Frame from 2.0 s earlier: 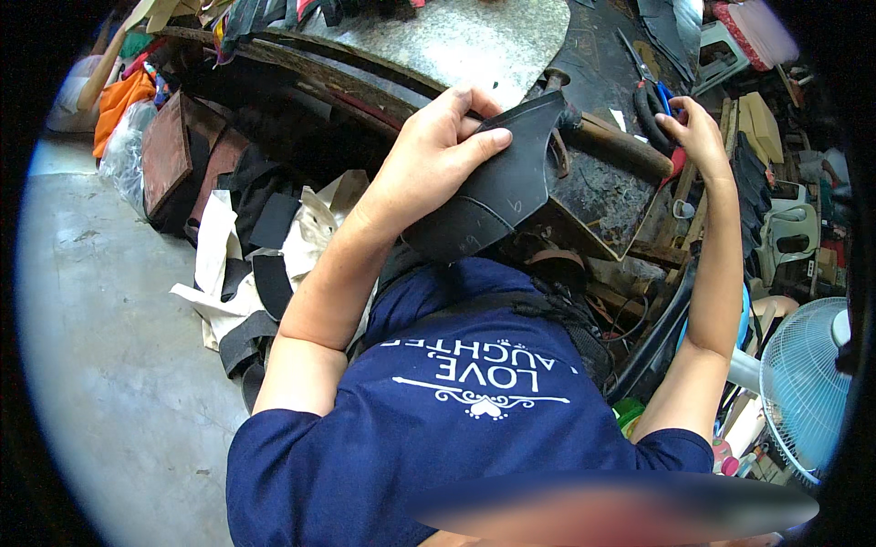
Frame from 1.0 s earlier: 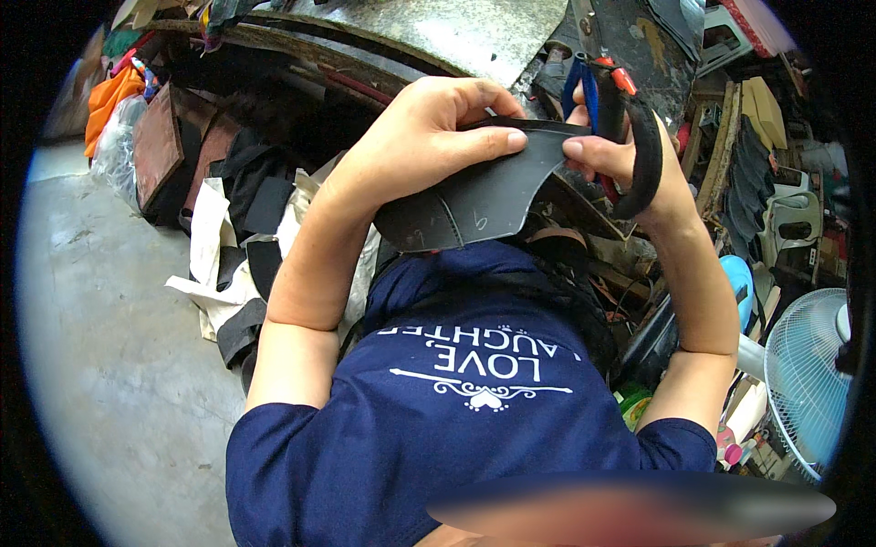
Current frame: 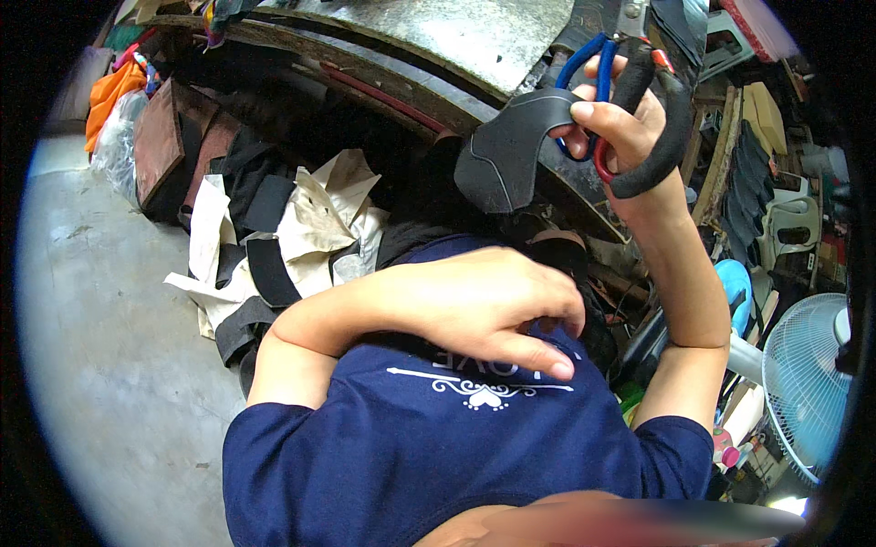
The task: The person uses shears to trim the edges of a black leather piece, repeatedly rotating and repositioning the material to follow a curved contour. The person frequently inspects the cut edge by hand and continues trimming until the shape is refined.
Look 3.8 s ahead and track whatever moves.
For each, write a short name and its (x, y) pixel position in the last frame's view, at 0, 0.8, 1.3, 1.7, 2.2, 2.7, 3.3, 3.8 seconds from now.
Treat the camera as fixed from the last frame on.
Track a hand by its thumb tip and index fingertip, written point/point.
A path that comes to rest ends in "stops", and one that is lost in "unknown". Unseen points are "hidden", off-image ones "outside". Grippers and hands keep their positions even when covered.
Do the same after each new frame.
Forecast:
black leather shoe upper with red lining: (504, 150) (435, 42) (477, 43) (481, 47) (485, 46) (441, 73) (400, 197) (508, 16)
shears with blue and black-red handles: (630, 75) (554, 211) (523, 194) (520, 193) (522, 190) (691, 77) (675, 75) (675, 75)
left hand: (551, 350)/(579, 292) (399, 40)/(404, 48) (440, 56)/(449, 61) (444, 60)/(449, 63) (450, 57)/(461, 58) (392, 115)/(411, 105) (239, 254)/(265, 169) (462, 44)/(451, 7)
right hand: (581, 110)/(583, 66) (611, 261)/(566, 211) (582, 241)/(553, 195) (581, 233)/(551, 195) (573, 225)/(555, 203) (685, 94)/(675, 85) (571, 65)/(575, 26) (632, 81)/(630, 80)

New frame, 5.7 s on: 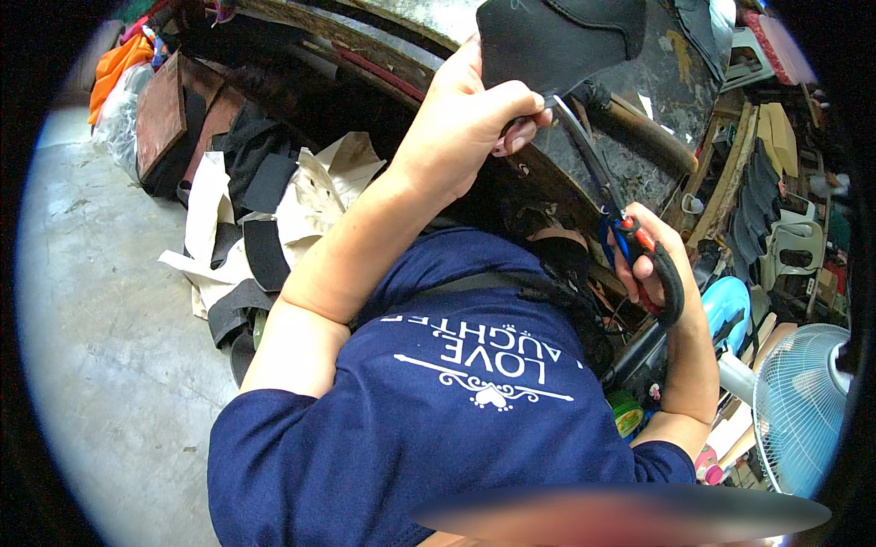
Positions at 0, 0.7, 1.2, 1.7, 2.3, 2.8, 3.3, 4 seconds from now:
black leather shoe upper with red lining: (561, 38) (577, 144) (477, 104) (448, 126) (446, 129) (443, 113) (439, 75) (588, 12)
shears with blue and black-red handles: (623, 219) (692, 118) (616, 164) (615, 194) (623, 200) (649, 190) (677, 74) (694, 93)
left hand: (542, 99)/(537, 61) (523, 262)/(580, 175) (514, 37)/(505, 4) (501, 70)/(502, 24) (491, 61)/(502, 33) (466, 27)/(463, 5) (387, 12)/outside (485, 44)/(483, 35)
right hand: (640, 264)/(611, 238) (623, 155)/(647, 122) (605, 223)/(593, 175) (653, 252)/(609, 209) (666, 258)/(605, 210) (640, 233)/(646, 181) (687, 88)/(703, 83) (597, 22)/(586, 4)

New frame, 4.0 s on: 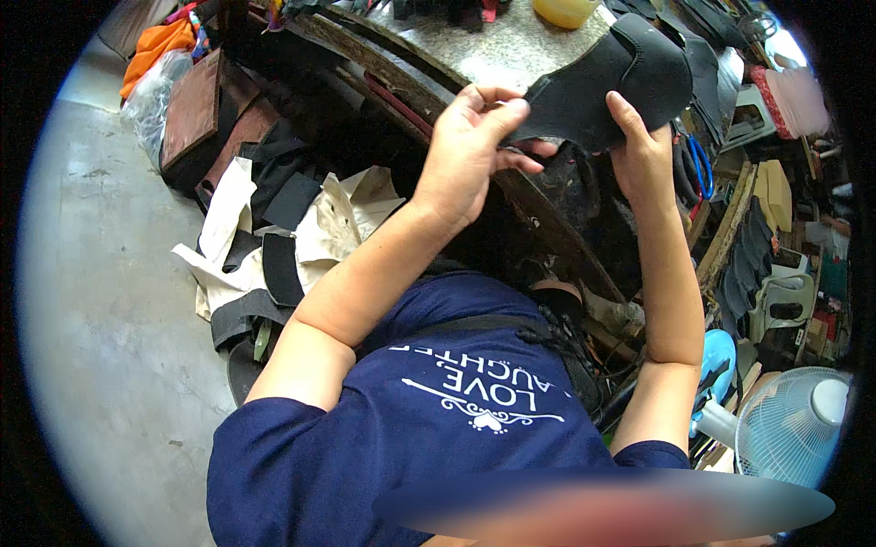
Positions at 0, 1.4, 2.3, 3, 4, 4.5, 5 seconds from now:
left hand: (519, 107)/(518, 97) (510, 114)/(503, 93) (501, 114)/(498, 105) (513, 108)/(507, 98) (539, 94)/(535, 83) (547, 84)/(545, 78) (558, 98)/(559, 98)

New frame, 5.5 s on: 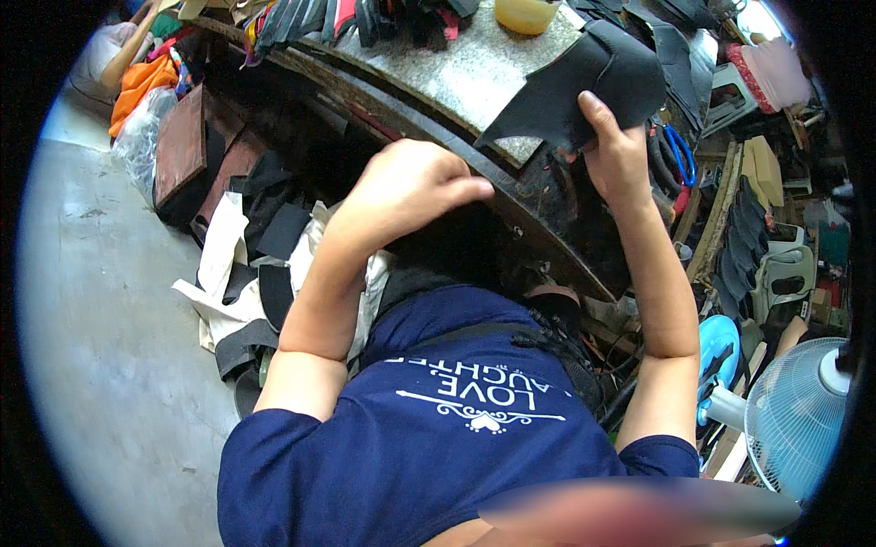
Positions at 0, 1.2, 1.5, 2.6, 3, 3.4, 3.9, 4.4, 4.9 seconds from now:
black leather shoe upper with red lining: (582, 85) (532, 196) (530, 184) (524, 194) (525, 196) (527, 206) (527, 209) (523, 211) (562, 177)
left hand: (485, 175)/(467, 178) (522, 158)/(523, 142) (518, 149)/(526, 126) (530, 148)/(532, 133) (538, 142)/(537, 132) (549, 135)/(549, 130) (559, 130)/(556, 122) (569, 118)/(561, 114) (533, 148)/(525, 132)
right hand: (581, 97)/(573, 85) (572, 140)/(551, 141) (551, 168)/(537, 158) (544, 167)/(530, 168) (542, 169)/(529, 170) (539, 170)/(528, 172) (535, 170)/(530, 180) (535, 169)/(540, 190) (607, 144)/(596, 157)

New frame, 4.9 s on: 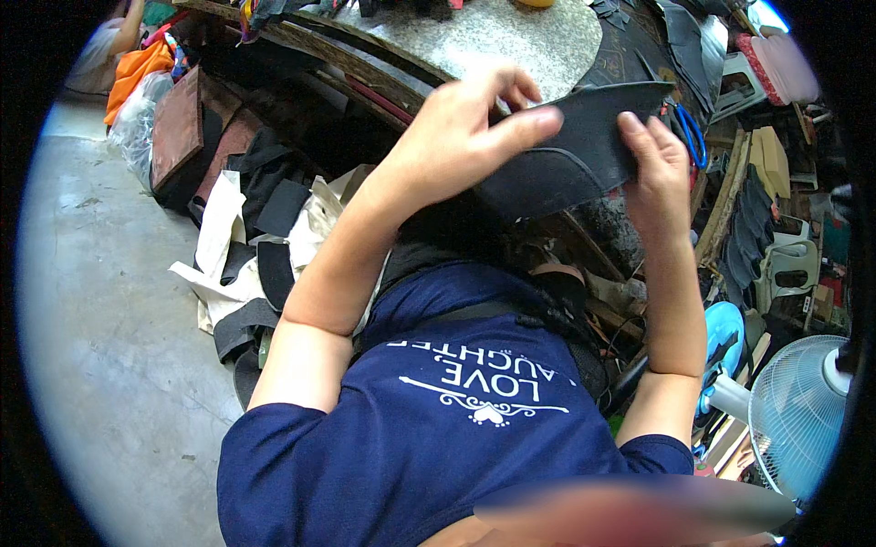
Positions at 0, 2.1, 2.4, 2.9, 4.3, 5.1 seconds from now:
black leather shoe upper with red lining: (572, 150) (491, 163) (493, 162) (487, 161) (558, 76) (562, 59)
cobbler's hammer with wooden handle: hidden (609, 64) (615, 69) (617, 67) (611, 74) (588, 49)
left hand: (543, 118)/(535, 102) (464, 130)/(460, 105) (473, 128)/(470, 102) (464, 132)/(461, 105) (558, 37)/(568, 15) (557, 15)/outside
right hand: (619, 118)/(608, 131) (601, 84)/(596, 60) (616, 91)/(614, 67) (630, 83)/(621, 57) (623, 98)/(625, 74) (608, 67)/(604, 36)

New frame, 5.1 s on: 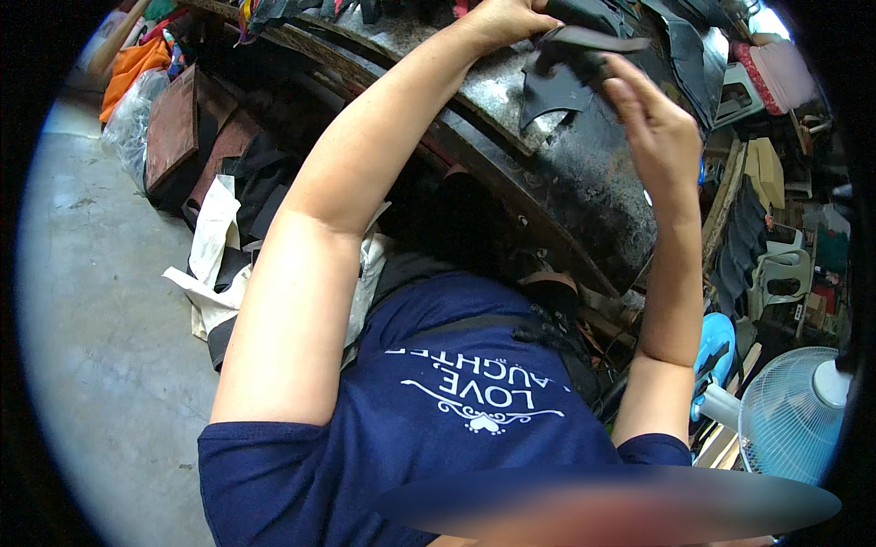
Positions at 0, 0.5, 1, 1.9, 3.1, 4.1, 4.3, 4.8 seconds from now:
black leather shoe upper with red lining: (564, 71) (559, 73) (570, 64) (573, 48) (608, 127) outside stops
cobbler's hammer with wooden handle: (595, 68) (623, 80) (578, 128) (572, 83) (614, 180) stops
left hand: (561, 27)/(566, 6) (561, 25)/(565, 3) (562, 26)/(563, 2) (560, 28)/(562, 6) (554, 125)/(593, 107) (546, 79)/(542, 52) (546, 79)/(539, 53) (551, 78)/(540, 36)
right hand: (614, 86)/(611, 54) (635, 104)/(631, 80) (581, 136)/(585, 116) (584, 94)/(585, 72) (608, 154)/(604, 95) (659, 24)/(679, 4) outside outside

